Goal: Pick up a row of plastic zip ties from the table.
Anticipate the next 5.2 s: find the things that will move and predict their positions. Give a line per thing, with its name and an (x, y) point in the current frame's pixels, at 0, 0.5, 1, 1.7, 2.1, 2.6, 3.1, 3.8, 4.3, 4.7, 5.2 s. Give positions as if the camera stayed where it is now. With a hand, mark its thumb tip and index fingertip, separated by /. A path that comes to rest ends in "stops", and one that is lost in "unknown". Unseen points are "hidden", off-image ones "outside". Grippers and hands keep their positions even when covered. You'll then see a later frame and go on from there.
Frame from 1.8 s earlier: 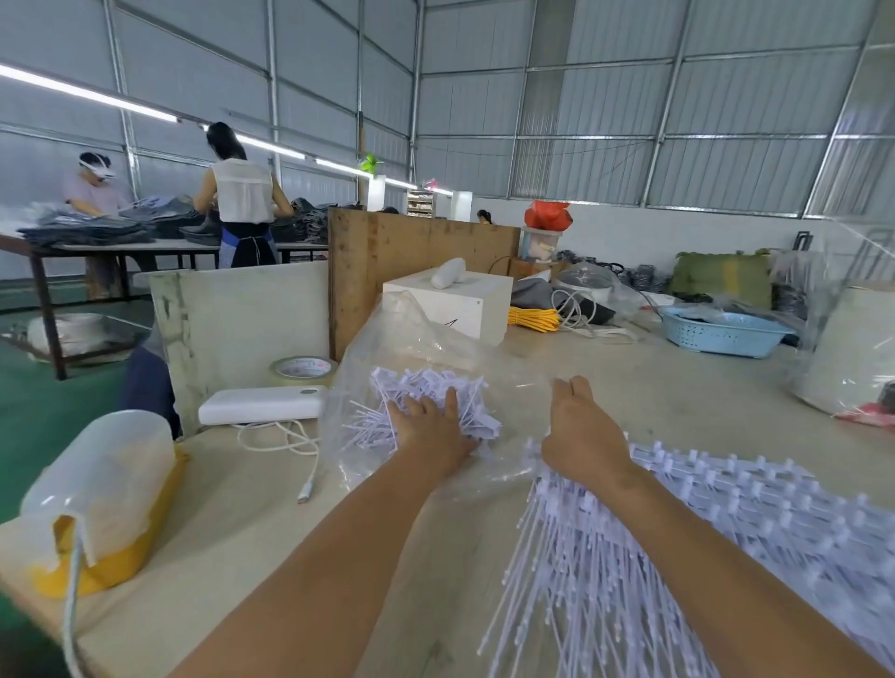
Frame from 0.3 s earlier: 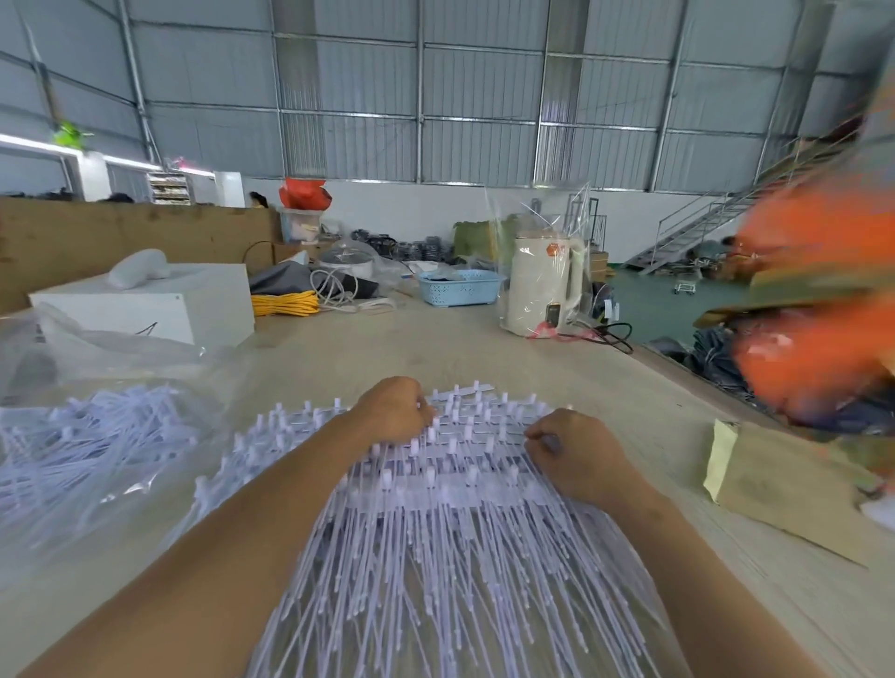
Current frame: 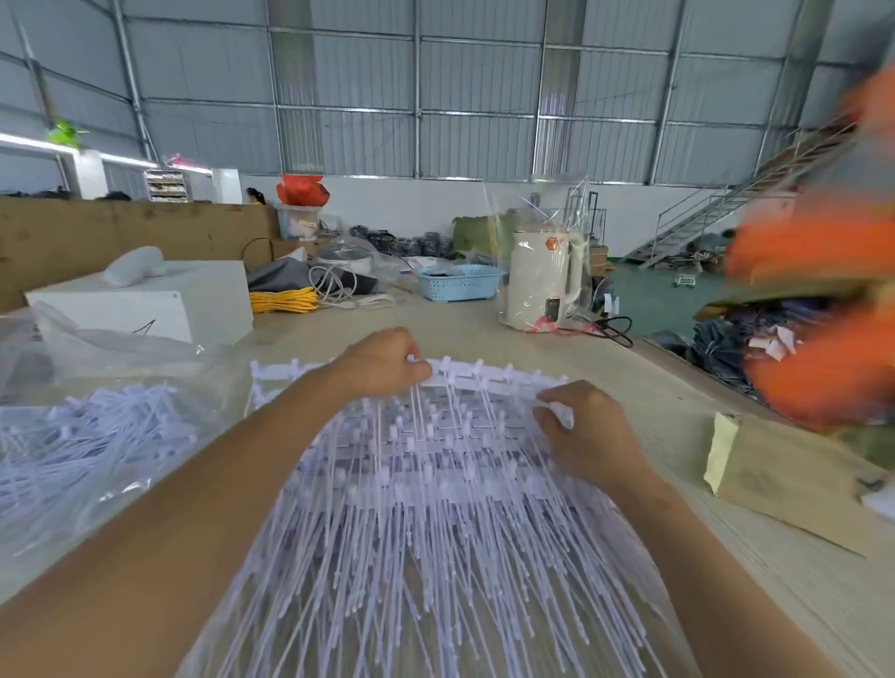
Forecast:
row of white plastic zip ties: (420, 380) (413, 375) (399, 325) (402, 427) (401, 443) (352, 466) (340, 479) (329, 479) (310, 482) (308, 488) (318, 480)
left hand: (430, 361)/(418, 356) (416, 365)/(399, 373) (424, 322)/(419, 324) (381, 450)/(364, 450) (419, 411)/(396, 407) (519, 424)/(501, 423) (526, 423)/(512, 416) (529, 418)/(490, 446) (541, 433)/(528, 390) (506, 440)/(521, 363) (506, 420)/(489, 429)
right hand: (540, 400)/(539, 388) (554, 392)/(573, 378) (587, 359)/(595, 356) (548, 390)/(544, 418) (552, 410)/(554, 398) (534, 405)/(521, 409) (521, 390)/(543, 423) (536, 405)/(547, 415) (568, 372)/(562, 365) (497, 379)/(489, 432) (496, 392)/(519, 426)

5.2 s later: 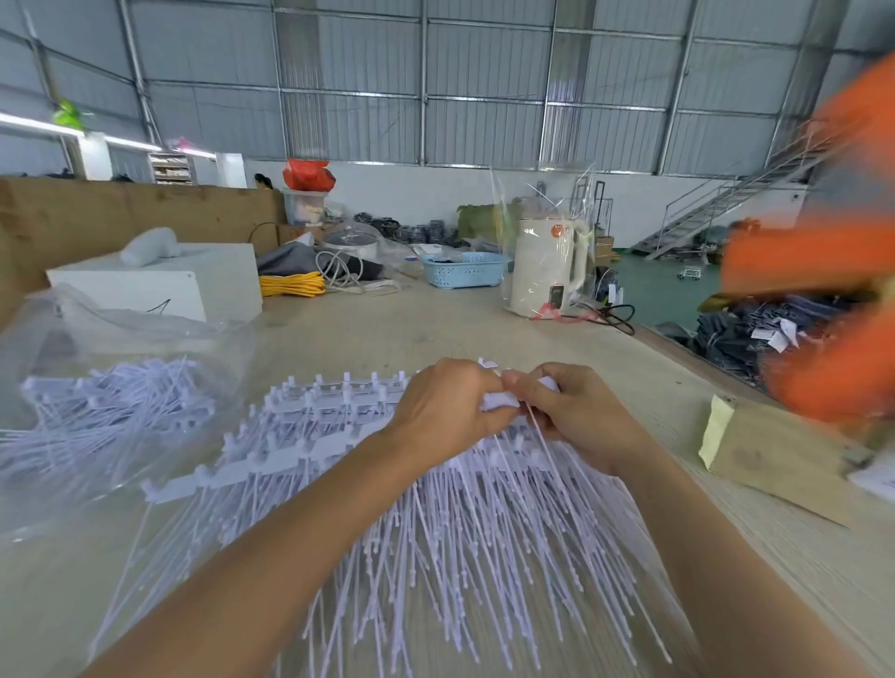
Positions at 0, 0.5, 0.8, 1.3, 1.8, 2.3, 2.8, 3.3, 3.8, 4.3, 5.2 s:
row of white plastic zip ties: (336, 447) (319, 459) (295, 467) (282, 444) (326, 424) (348, 402) (357, 405) (353, 409) (342, 403) (349, 396) (339, 395)
left hand: (513, 395)/(496, 404) (507, 409)/(475, 426) (493, 396)/(462, 425) (505, 405)/(470, 402) (537, 431)/(516, 327) (484, 392)/(477, 373) (489, 402)/(470, 404) (492, 401)/(476, 401) (451, 407)/(487, 363) (482, 409)/(482, 374) (478, 405)/(471, 412)
right hand: (504, 369)/(525, 401) (504, 391)/(510, 413) (527, 359)/(533, 367) (528, 372)/(530, 365) (492, 380)/(501, 397) (497, 356)/(492, 395) (493, 381)/(504, 406) (552, 346)/(555, 359) (584, 323)/(584, 328) (472, 376)/(473, 401) (482, 389)/(489, 406)

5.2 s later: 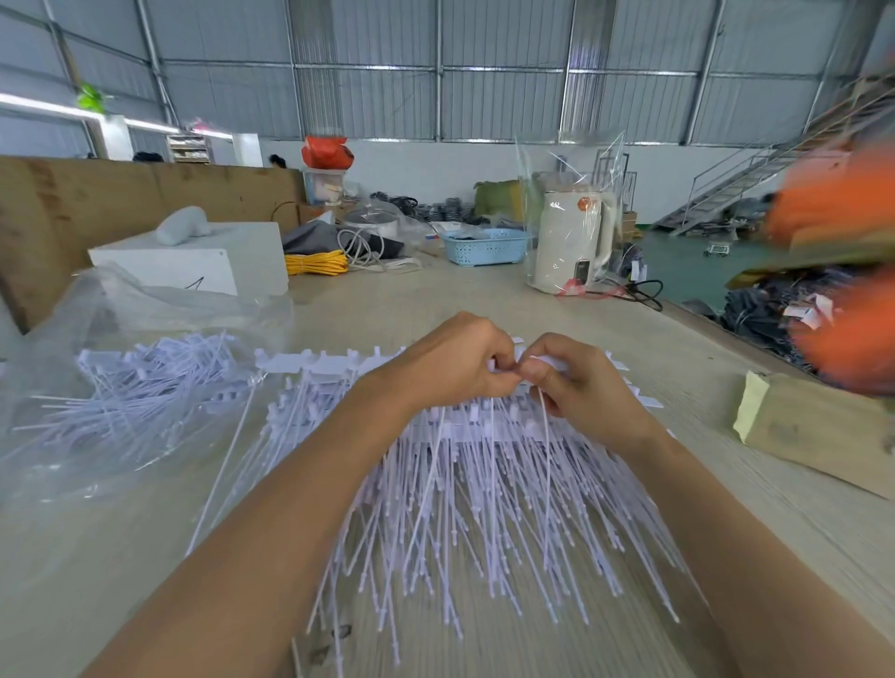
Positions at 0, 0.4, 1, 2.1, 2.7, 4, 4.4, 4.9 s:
row of white plastic zip ties: (378, 365) (484, 363) (518, 372) (491, 359) (513, 339) (503, 368) (500, 365) (477, 349)
left hand: (514, 375)/(507, 382) (514, 378)/(494, 366) (536, 389)/(533, 309) (517, 358)/(509, 366) (512, 350)/(524, 338) (522, 371)/(514, 364) (512, 379)/(507, 382) (522, 352)/(522, 352)
right hand: (517, 359)/(524, 376) (589, 304)/(588, 321) (545, 309)/(508, 376) (527, 345)/(526, 359) (681, 284)/(671, 298) (518, 350)/(515, 375) (516, 365)/(521, 377) (606, 304)/(606, 317)

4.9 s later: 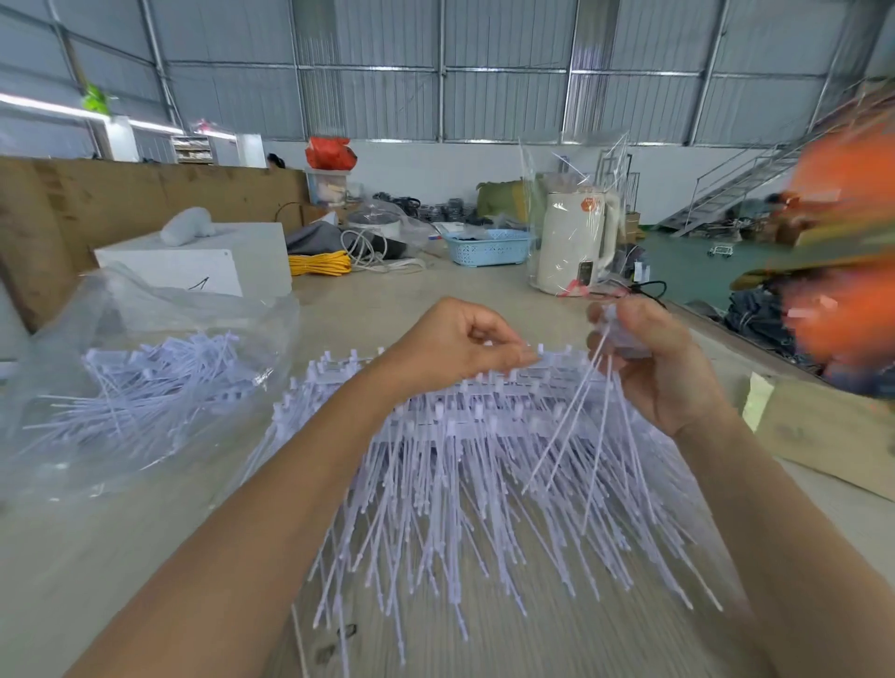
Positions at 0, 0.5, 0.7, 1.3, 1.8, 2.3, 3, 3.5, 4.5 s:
row of white plastic zip ties: (482, 350) (514, 351) (516, 355) (507, 369) (504, 355) (507, 351) (507, 360) (524, 357) (559, 346)
left hand: (528, 352)/(528, 352) (511, 372)/(520, 345) (517, 369)/(531, 342) (521, 391)/(512, 354) (523, 368)/(513, 360) (522, 370)/(512, 353) (516, 374)/(509, 364) (511, 362)/(502, 392) (569, 300)/(557, 322)
right hand: (612, 304)/(612, 318) (565, 331)/(560, 330) (545, 345)/(539, 348) (506, 345)/(514, 371) (527, 337)/(514, 362) (521, 373)/(513, 360) (528, 348)/(525, 367) (523, 352)/(526, 360) (561, 304)/(557, 309)

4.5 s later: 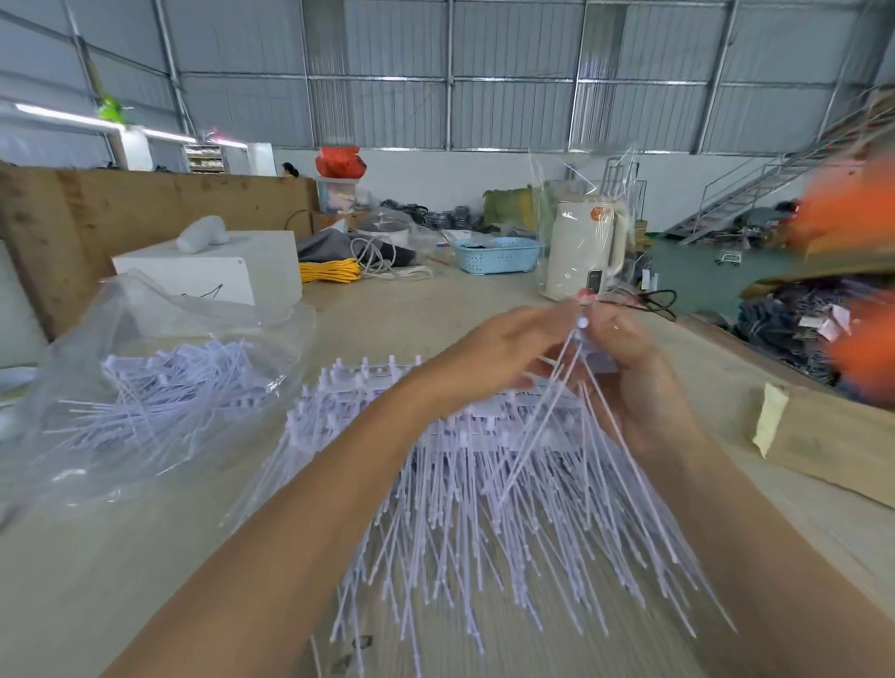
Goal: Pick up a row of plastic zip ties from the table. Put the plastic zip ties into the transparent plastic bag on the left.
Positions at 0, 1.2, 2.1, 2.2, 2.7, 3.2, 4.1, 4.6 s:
row of white plastic zip ties: (573, 356) (514, 303) (553, 361) (531, 346) (390, 341) (149, 367) hidden hidden
transparent plastic bag: (165, 386) (165, 386) (165, 386) (165, 386) (165, 386) (165, 386) (144, 374) (104, 371)
left hand: (585, 311)/(570, 332) (521, 313)/(545, 304) (578, 352)/(579, 371) (556, 340)/(556, 361) (411, 329)/(400, 354) (130, 404)/(123, 443) (188, 394)/(167, 377) (218, 365)/(201, 350)
right hand: (576, 315)/(572, 319) (532, 331)/(527, 287) (584, 297)/(559, 290) (556, 309)/(541, 283) (386, 282)/(379, 293) (163, 303)/(162, 328) (258, 387)/(257, 357) (246, 383)/(253, 376)

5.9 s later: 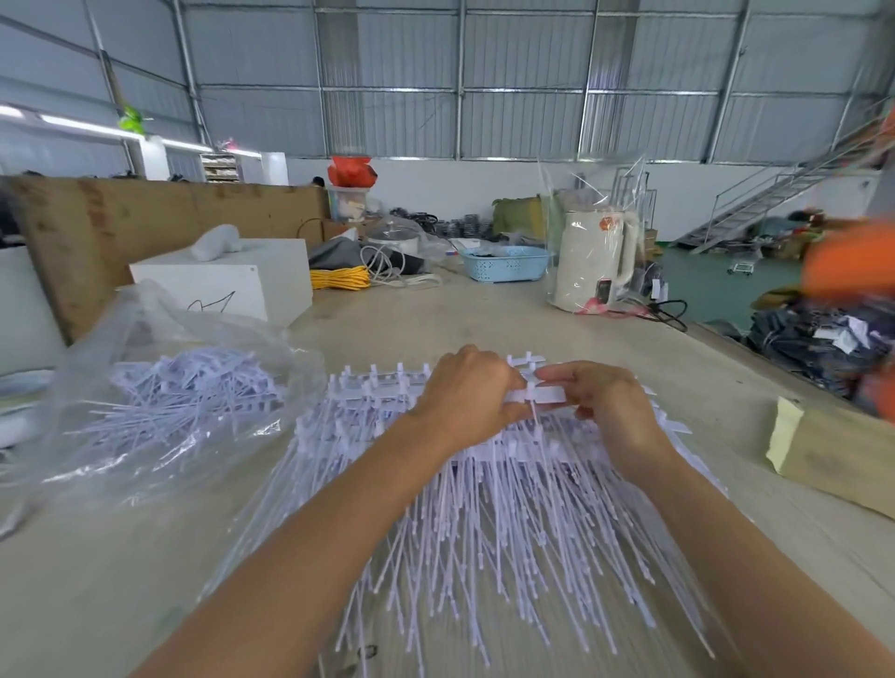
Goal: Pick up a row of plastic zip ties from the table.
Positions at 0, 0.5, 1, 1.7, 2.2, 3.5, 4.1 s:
row of white plastic zip ties: (524, 397) (514, 394) (528, 392) (513, 385) (484, 385) (515, 382) (503, 379)
left hand: (533, 398)/(527, 384) (536, 402)/(518, 386) (541, 389)/(541, 369) (539, 384)/(520, 401) (536, 351)/(530, 370) (530, 384)/(527, 374) (530, 372)/(531, 381)
right hand: (563, 383)/(538, 378) (524, 383)/(522, 393) (539, 360)/(528, 390) (542, 366)/(543, 385) (657, 316)/(653, 326) (534, 363)/(543, 388) (547, 360)/(545, 369)

